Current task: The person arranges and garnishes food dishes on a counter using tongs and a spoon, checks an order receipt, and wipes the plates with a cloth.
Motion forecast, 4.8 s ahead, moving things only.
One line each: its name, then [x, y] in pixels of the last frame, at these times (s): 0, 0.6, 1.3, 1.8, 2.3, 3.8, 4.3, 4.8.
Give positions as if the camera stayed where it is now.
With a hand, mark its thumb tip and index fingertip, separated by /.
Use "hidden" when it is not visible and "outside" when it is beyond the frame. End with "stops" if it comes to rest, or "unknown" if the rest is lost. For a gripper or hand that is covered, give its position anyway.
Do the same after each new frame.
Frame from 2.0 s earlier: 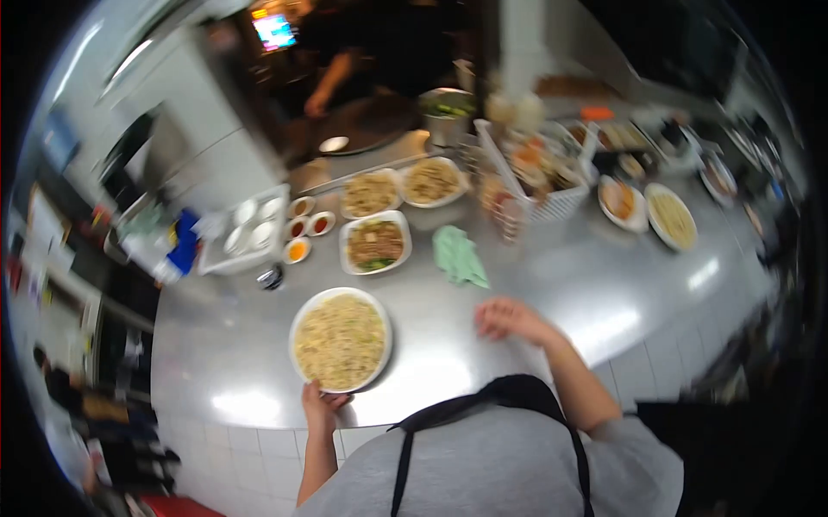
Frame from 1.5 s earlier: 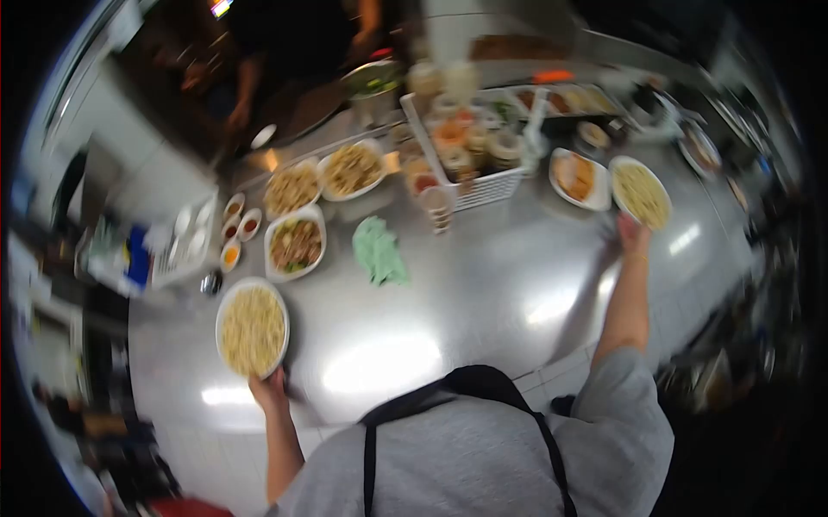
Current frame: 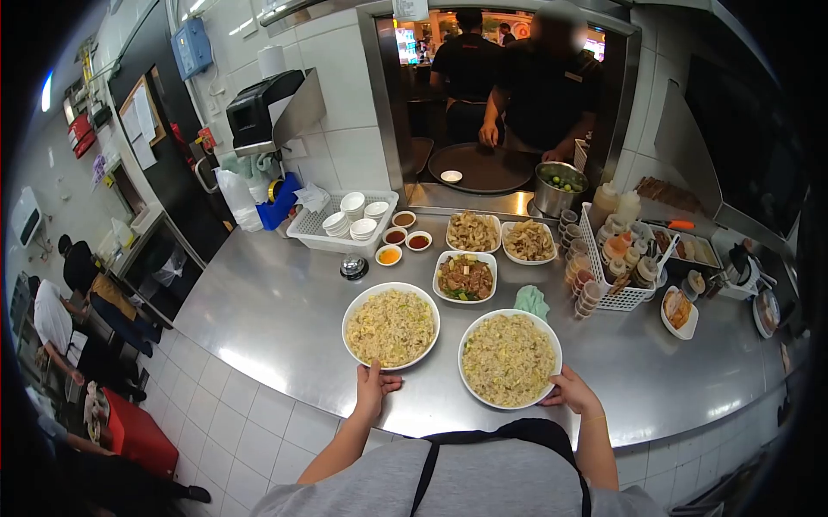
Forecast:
round white plate of fried rice: [510, 358] [501, 355] [502, 357] [513, 339] [521, 340] stops
green cleaning cloth: [532, 302] [538, 304] [671, 373] [676, 394] stops
square white dish of sliced fried meat: [678, 311] [678, 311] [678, 311] [679, 335] [650, 369] [628, 372] stops
left hand: [375, 360]/[377, 361] [378, 360]/[379, 365] [474, 388]/[482, 394] [485, 369]/[491, 375] [585, 394]/[585, 386] [616, 382]/[614, 374] [618, 380]/[622, 372] [618, 378]/[622, 370]
right hand: [552, 375]/[549, 363] [542, 318]/[539, 308] [690, 332]/[688, 337] [693, 356]/[687, 355] [675, 380]/[668, 376] [632, 385]/[640, 389] [629, 390]/[635, 385] [629, 388]/[635, 383]

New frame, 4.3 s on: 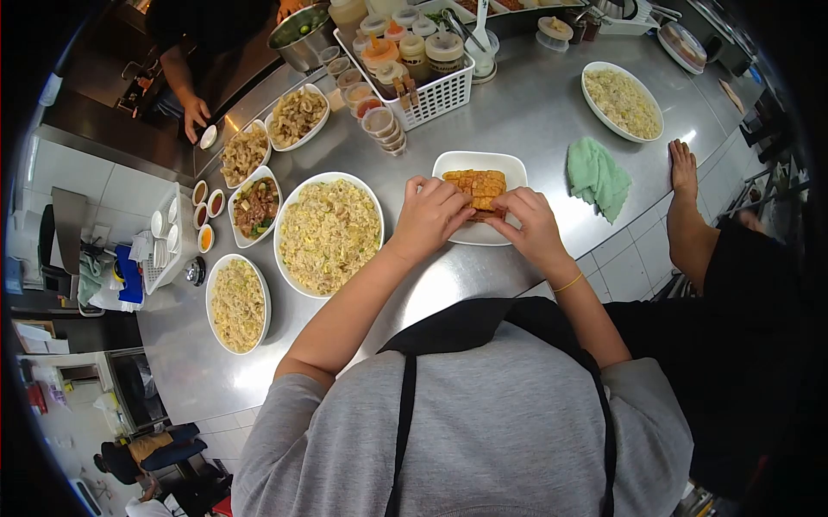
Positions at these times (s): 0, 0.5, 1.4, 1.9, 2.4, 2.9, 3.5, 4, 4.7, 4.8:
round white plate of fried rice: [329, 234] [329, 234] [329, 234] [322, 245] [313, 301] [318, 308] [313, 278] [312, 271] stops
green cleaning cloth: [598, 177] [598, 177] [598, 177] [598, 177] [598, 177] [598, 177] [598, 177] [606, 180] [451, 302] [460, 299]
square white dish of sliced fried meat: [479, 196] [479, 196] [478, 197] [454, 203] [386, 201] [332, 181] [313, 169] stops
left hand: [470, 214]/[468, 201] [468, 210]/[467, 199] [324, 268]/[301, 260] [304, 298]/[304, 294] [297, 352]/[297, 345] [297, 357]/[296, 349] [288, 329]/[289, 319] [270, 333]/[270, 323] [430, 308]/[428, 293] [440, 307]/[442, 294]
right hand: [497, 218]/[501, 208] [495, 215]/[500, 205] [522, 168]/[514, 161] [506, 186]/[498, 178] [435, 194]/[432, 188] [373, 181]/[376, 173] [346, 171]/[356, 161] [562, 146]/[570, 139] [514, 203]/[513, 180] [610, 137]/[608, 136]

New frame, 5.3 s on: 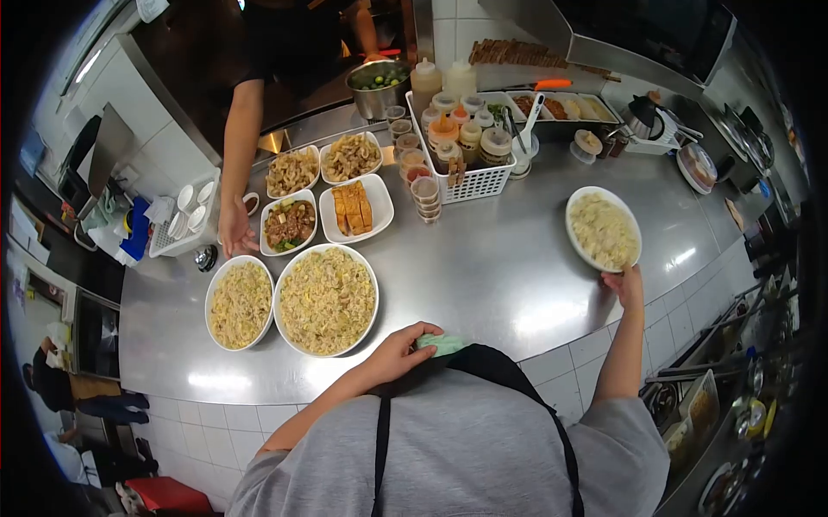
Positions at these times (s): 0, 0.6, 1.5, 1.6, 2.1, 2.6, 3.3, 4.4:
round white plate of fried rice: [326, 300] [326, 300] [326, 300] [326, 300] [323, 302] [304, 316] [252, 205] [280, 99]
round white plate of fried rice: [603, 229] [478, 271] stops
green cleaning cloth: [442, 344] [462, 355] [449, 346] stops
white plastic rice paddle: [529, 125] [529, 125] [523, 101] [528, 112] [531, 170] [458, 260] [453, 255] [484, 279]
left hand: [435, 350]/[440, 335] [449, 361]/[466, 342] [414, 339]/[413, 331] [388, 356]/[392, 362] [310, 351]/[322, 348] [282, 364]/[293, 356] [217, 265]/[229, 252] [401, 280]/[408, 276]
right hand: [625, 261]/[619, 256] [533, 236]/[528, 234] [544, 94]/[542, 91] [550, 109]/[547, 105] [556, 206]/[553, 182] [496, 297]/[489, 273] [482, 275]/[470, 257] [515, 312]/[511, 292]

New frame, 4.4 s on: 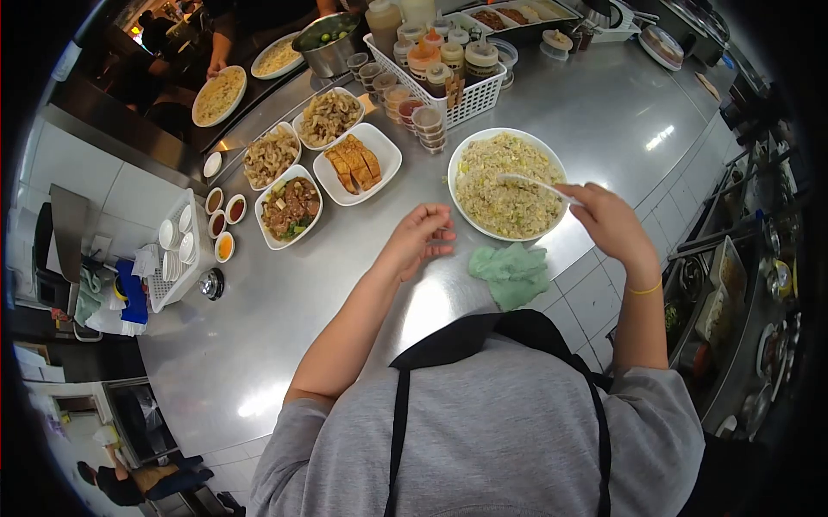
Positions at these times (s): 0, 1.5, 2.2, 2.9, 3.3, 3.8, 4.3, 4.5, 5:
round white plate of fried rice: [507, 184] [508, 185] [510, 186] [512, 189] [477, 200] [336, 182] [286, 171] [270, 160] [230, 152]
white plastic rice paddle: [530, 185] [533, 163] [556, 153] [548, 144] [508, 144] [333, 188] [315, 91] outside [502, 40]
left hand: [444, 214]/[446, 208] [459, 191]/[458, 198] [469, 194]/[469, 200] [471, 191]/[469, 185] [415, 204]/[419, 195] [274, 212]/[288, 201] [237, 205]/[253, 194] [222, 196]/[239, 184] [190, 187]/[208, 174]
right hand: [574, 208]/[562, 190] [569, 178]/[558, 163] [570, 170]/[563, 155] [572, 173]/[566, 158] [550, 171]/[534, 152] [392, 183]/[368, 171] [365, 104]/[350, 89] [485, 15]/[479, 5] [516, 29]/[515, 28]

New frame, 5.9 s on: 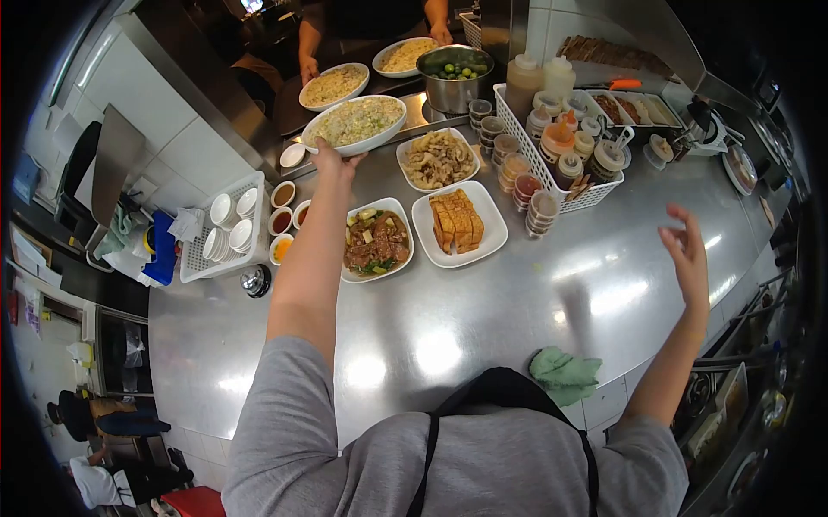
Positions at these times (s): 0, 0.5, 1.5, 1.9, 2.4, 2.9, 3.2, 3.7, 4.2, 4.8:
green cleaning cloth: [564, 374] [564, 374] [531, 262] [538, 273] stops
white printed order receipt: outside outside outside outside outside outside [128, 18] [204, 350] [311, 374] [320, 356]
left hand: [316, 138]/[328, 139] [325, 137]/[340, 130] [310, 142]/[305, 153] [233, 363]/[245, 342] [266, 424]/[272, 437] [229, 413]/[241, 405] [225, 399]/[239, 388] [222, 367]/[225, 355] [335, 393]/[335, 375] [316, 384]/[317, 379]
right hand: [664, 232]/[671, 209] [604, 342]/[609, 325] [538, 284]/[535, 263] [537, 288]/[534, 268] [226, 170]/[211, 137] outside [124, 17]/[124, 14] [236, 379]/[231, 374] [323, 399]/[313, 382] [339, 378]/[323, 360]

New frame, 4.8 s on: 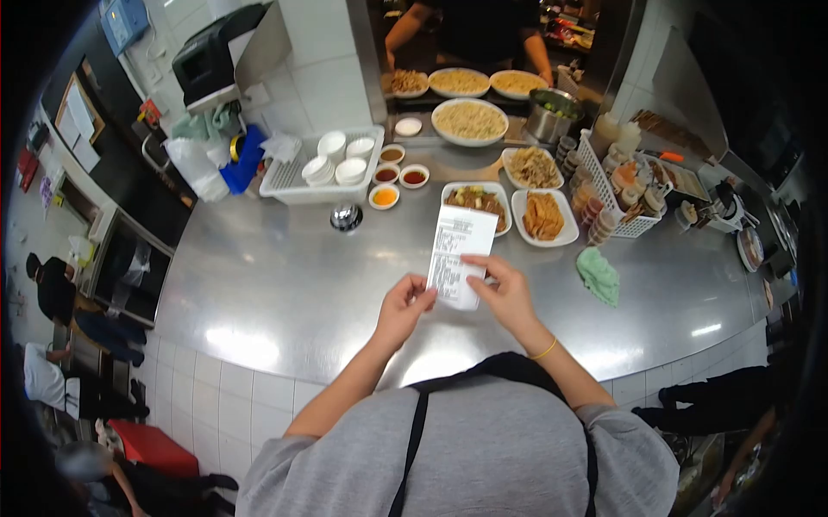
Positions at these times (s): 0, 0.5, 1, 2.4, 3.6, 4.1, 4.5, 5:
left hand: [435, 290]/[433, 289] [432, 262]/[433, 262] [429, 263]/[430, 264] [428, 267]/[430, 270] [438, 281]/[439, 280] [439, 286]/[439, 285] [438, 288]/[438, 288] [439, 292]/[439, 292]
right hand: [472, 280]/[464, 260] [474, 279]/[463, 259] [472, 279]/[463, 254] [475, 279]/[467, 254] [481, 277]/[474, 250] stops

